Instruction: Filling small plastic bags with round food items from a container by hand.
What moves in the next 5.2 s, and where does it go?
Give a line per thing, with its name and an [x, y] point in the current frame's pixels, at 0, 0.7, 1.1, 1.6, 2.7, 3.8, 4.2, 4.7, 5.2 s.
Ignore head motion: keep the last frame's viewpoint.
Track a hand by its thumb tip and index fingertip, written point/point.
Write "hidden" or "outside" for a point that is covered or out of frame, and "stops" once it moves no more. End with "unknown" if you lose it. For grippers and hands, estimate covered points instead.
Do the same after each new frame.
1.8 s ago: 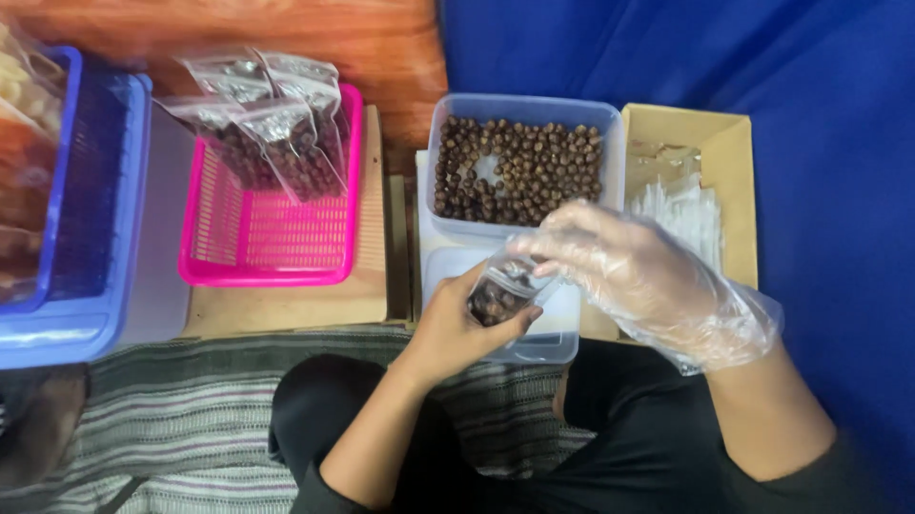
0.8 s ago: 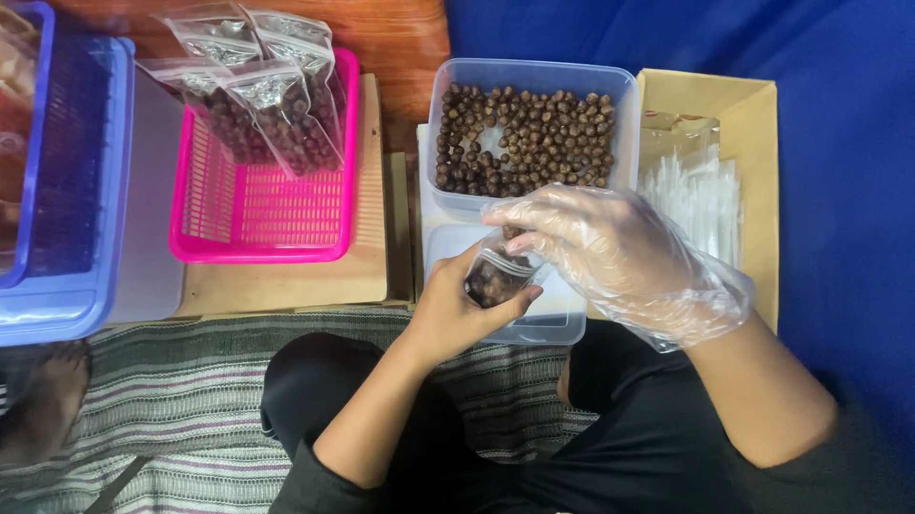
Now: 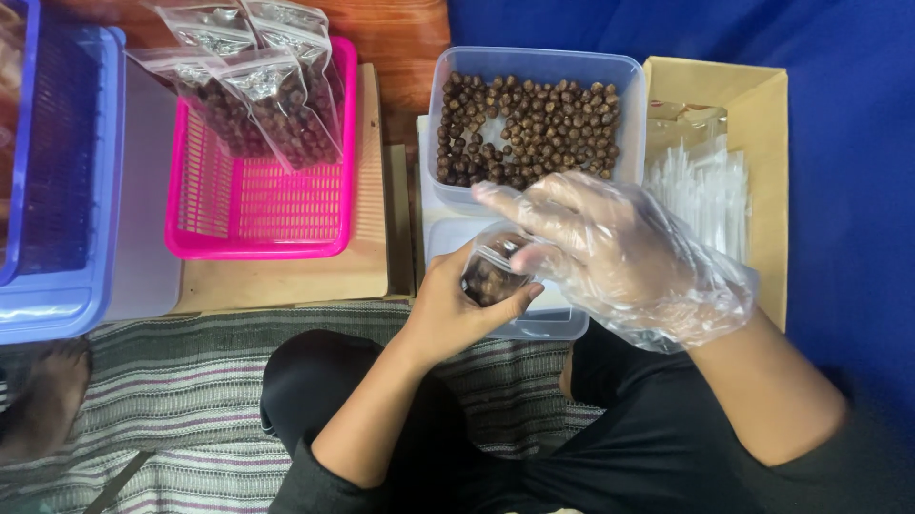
clear zip bag of brown snack balls: [495, 274] [495, 285] [494, 281] [494, 292] [503, 290] [509, 288] [515, 261] [483, 241] [510, 195]
left hand: [535, 290]/[524, 245] [533, 298]/[521, 266] [538, 302]/[517, 278] [519, 282]/[515, 273] [539, 323]/[530, 272] [541, 313]/[527, 287] [465, 272]/[498, 228] [420, 241]/[447, 225] [412, 245]/[452, 207]
right hand: [515, 250]/[484, 198] [546, 235]/[488, 257] [541, 278]/[496, 256] [534, 299]/[511, 244] [547, 277]/[522, 269] [533, 263]/[505, 242] [568, 221]/[540, 209] [540, 252]/[506, 194] [582, 188]/[556, 139]

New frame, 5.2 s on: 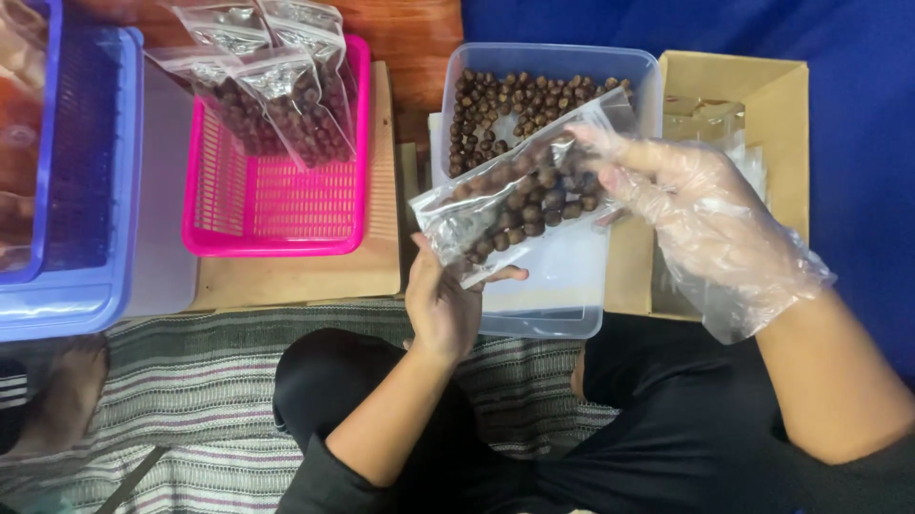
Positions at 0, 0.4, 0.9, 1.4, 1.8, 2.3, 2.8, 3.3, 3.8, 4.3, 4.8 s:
clear zip bag of brown snack balls: [525, 191] [520, 201] [536, 200] [526, 256] [500, 248] [493, 244] [498, 247] [490, 253] [493, 249] [500, 240] [511, 222]
left hand: [425, 242]/[465, 204] [447, 242]/[456, 218] [479, 245]/[482, 207] [571, 295]/[510, 191] [545, 269]/[488, 200] [533, 260]/[472, 193] [539, 255]/[481, 190] [533, 261]/[478, 196] [537, 256]/[482, 195] [543, 249]/[488, 185] [551, 231]/[502, 168]
right hand: [600, 184]/[572, 135] [586, 209]/[566, 159] [605, 212]/[572, 157] [559, 282]/[526, 232] [527, 282]/[500, 257] [542, 229]/[504, 207] [570, 188]/[564, 154] [565, 173]/[560, 155] [574, 147]/[571, 128] [570, 154]/[562, 139] [570, 164]/[561, 153]

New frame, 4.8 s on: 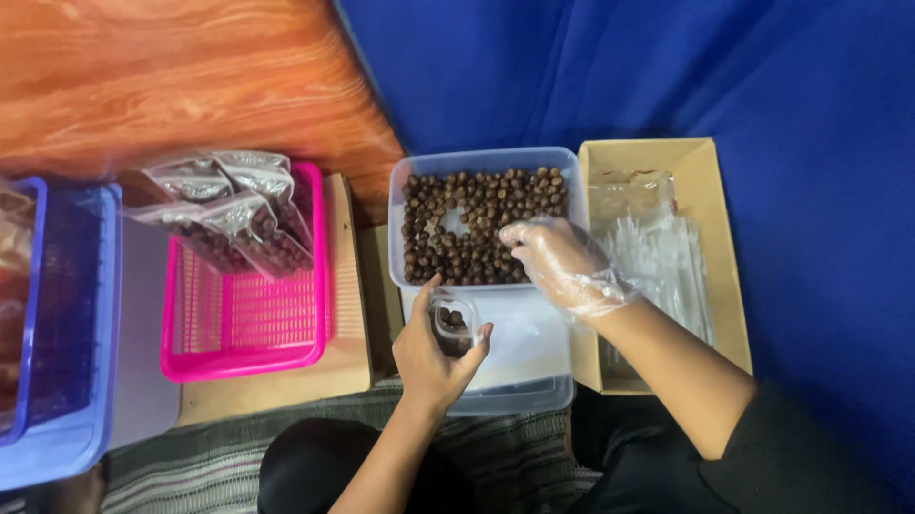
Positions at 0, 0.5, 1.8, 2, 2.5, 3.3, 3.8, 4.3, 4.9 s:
clear zip bag of brown snack balls: [453, 323] [464, 327] [442, 368] [443, 365] [443, 365] [465, 381] [477, 358] [436, 342] [438, 348]
left hand: [491, 326]/[439, 274] [499, 329]/[441, 275] [483, 371]/[425, 322] [475, 376]/[420, 321] [482, 381]/[432, 322] [499, 372]/[486, 337] [505, 372]/[490, 334] [461, 333]/[439, 309] [455, 344]/[440, 322]
right hand: [512, 250]/[504, 240] [503, 286]/[484, 271] [446, 378]/[417, 350] [458, 377]/[425, 349] [469, 385]/[446, 370] [476, 397]/[464, 362] [491, 337]/[489, 342] [506, 258]/[514, 245] [518, 247]/[512, 237]

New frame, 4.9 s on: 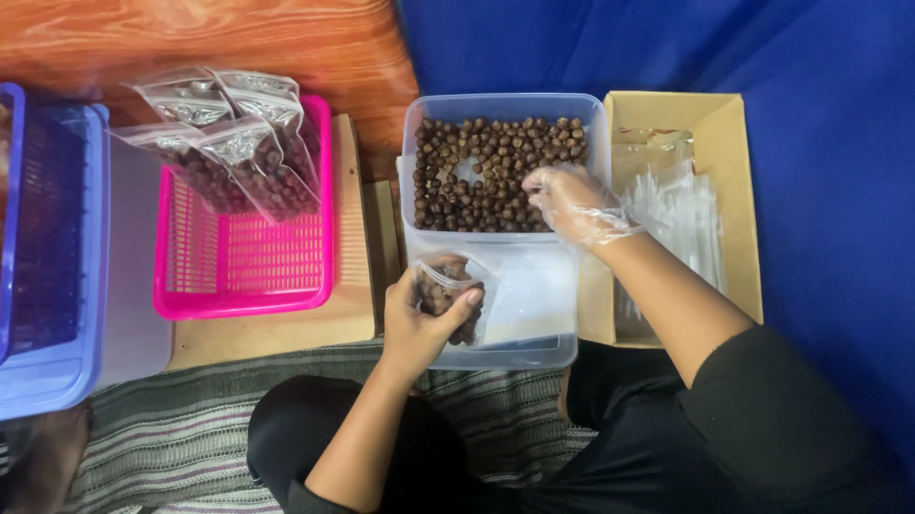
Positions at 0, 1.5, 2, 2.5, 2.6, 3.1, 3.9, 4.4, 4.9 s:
clear zip bag of brown snack balls: [453, 294] [481, 293] [487, 310] [477, 310] [477, 310] [470, 306] [468, 303] [470, 312] [473, 317]
left hand: [472, 291]/[457, 268] [513, 300]/[495, 268] [518, 313]/[495, 294] [512, 315]/[493, 286] [512, 317]/[493, 294] [506, 318]/[487, 278] [502, 312]/[481, 280] [501, 316]/[484, 284] [503, 317]/[484, 288]
right hand: [532, 202]/[527, 192] [514, 256]/[494, 220] [508, 291]/[476, 266] [499, 302]/[469, 276] [497, 295]/[468, 277] [493, 314]/[469, 248] [498, 308]/[473, 240] [506, 317]/[475, 265] [520, 304]/[465, 261]

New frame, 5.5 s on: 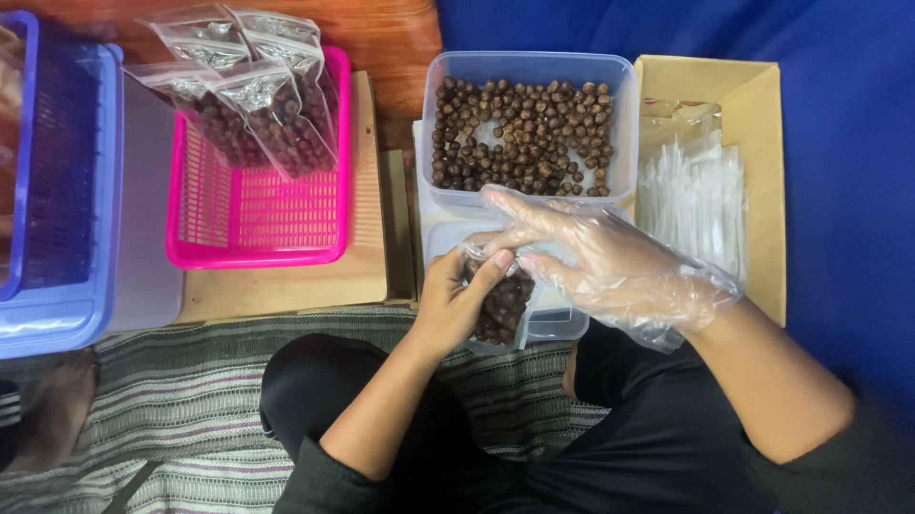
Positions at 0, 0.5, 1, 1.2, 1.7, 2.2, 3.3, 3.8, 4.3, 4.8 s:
clear zip bag of brown snack balls: [500, 297] [499, 300] [501, 304] [502, 299] [498, 313] [494, 308] [526, 312] [511, 325] [512, 325] [515, 333]
left hand: [504, 258]/[511, 247] [480, 251]/[503, 234] [490, 250]/[513, 237] [486, 247]/[505, 234] [482, 256]/[505, 240] [479, 257]/[504, 243] [499, 263]/[509, 257] [505, 268]/[514, 267] [507, 269]/[515, 270] [498, 271]/[509, 273]
right hand: [526, 261]/[488, 187] [517, 272]/[526, 133] [568, 259]/[495, 185] [531, 275]/[506, 165] [517, 277]/[489, 184] [534, 265]/[489, 188] [521, 248]/[517, 248] [521, 264]/[532, 268] [520, 265]/[526, 270] [510, 262]/[512, 262]

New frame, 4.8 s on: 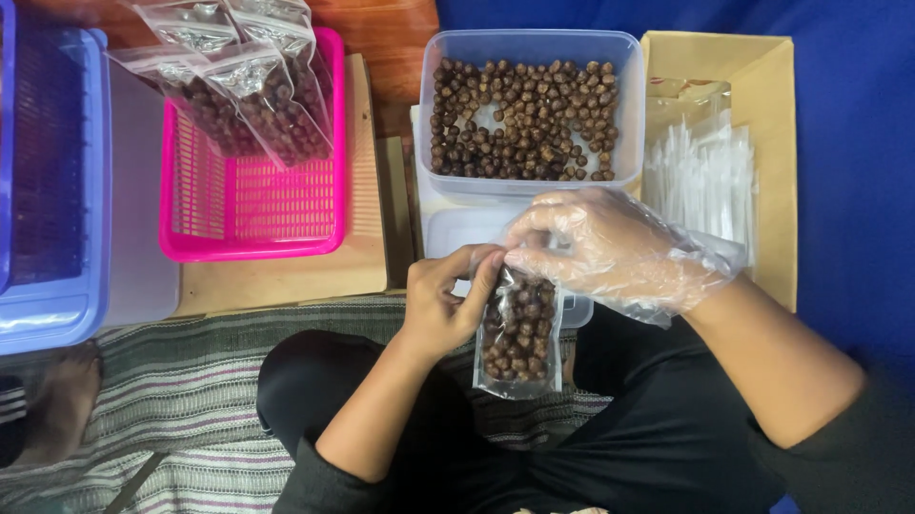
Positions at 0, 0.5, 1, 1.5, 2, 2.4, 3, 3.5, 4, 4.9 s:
clear zip bag of brown snack balls: [518, 323] [524, 297] [524, 291] [514, 292] [522, 261] [519, 265] [505, 260] [489, 235] [492, 237] [520, 197]
left hand: [499, 259]/[510, 261] [492, 250]/[509, 251] [489, 240]/[506, 240] [476, 233]/[493, 232] [543, 273]/[514, 219] [542, 273]/[516, 244] [527, 274]/[513, 241] [502, 243]/[489, 232] [514, 245]/[503, 255] [523, 310]/[508, 218]
right hand: [511, 250]/[513, 249] [516, 240]/[525, 239] [529, 228]/[528, 232] [527, 224]/[535, 233] [529, 188]/[530, 200] [520, 202]/[514, 208] [499, 201]/[496, 197] [495, 207]/[493, 179] [492, 212]/[492, 177] [523, 140]/[536, 132]

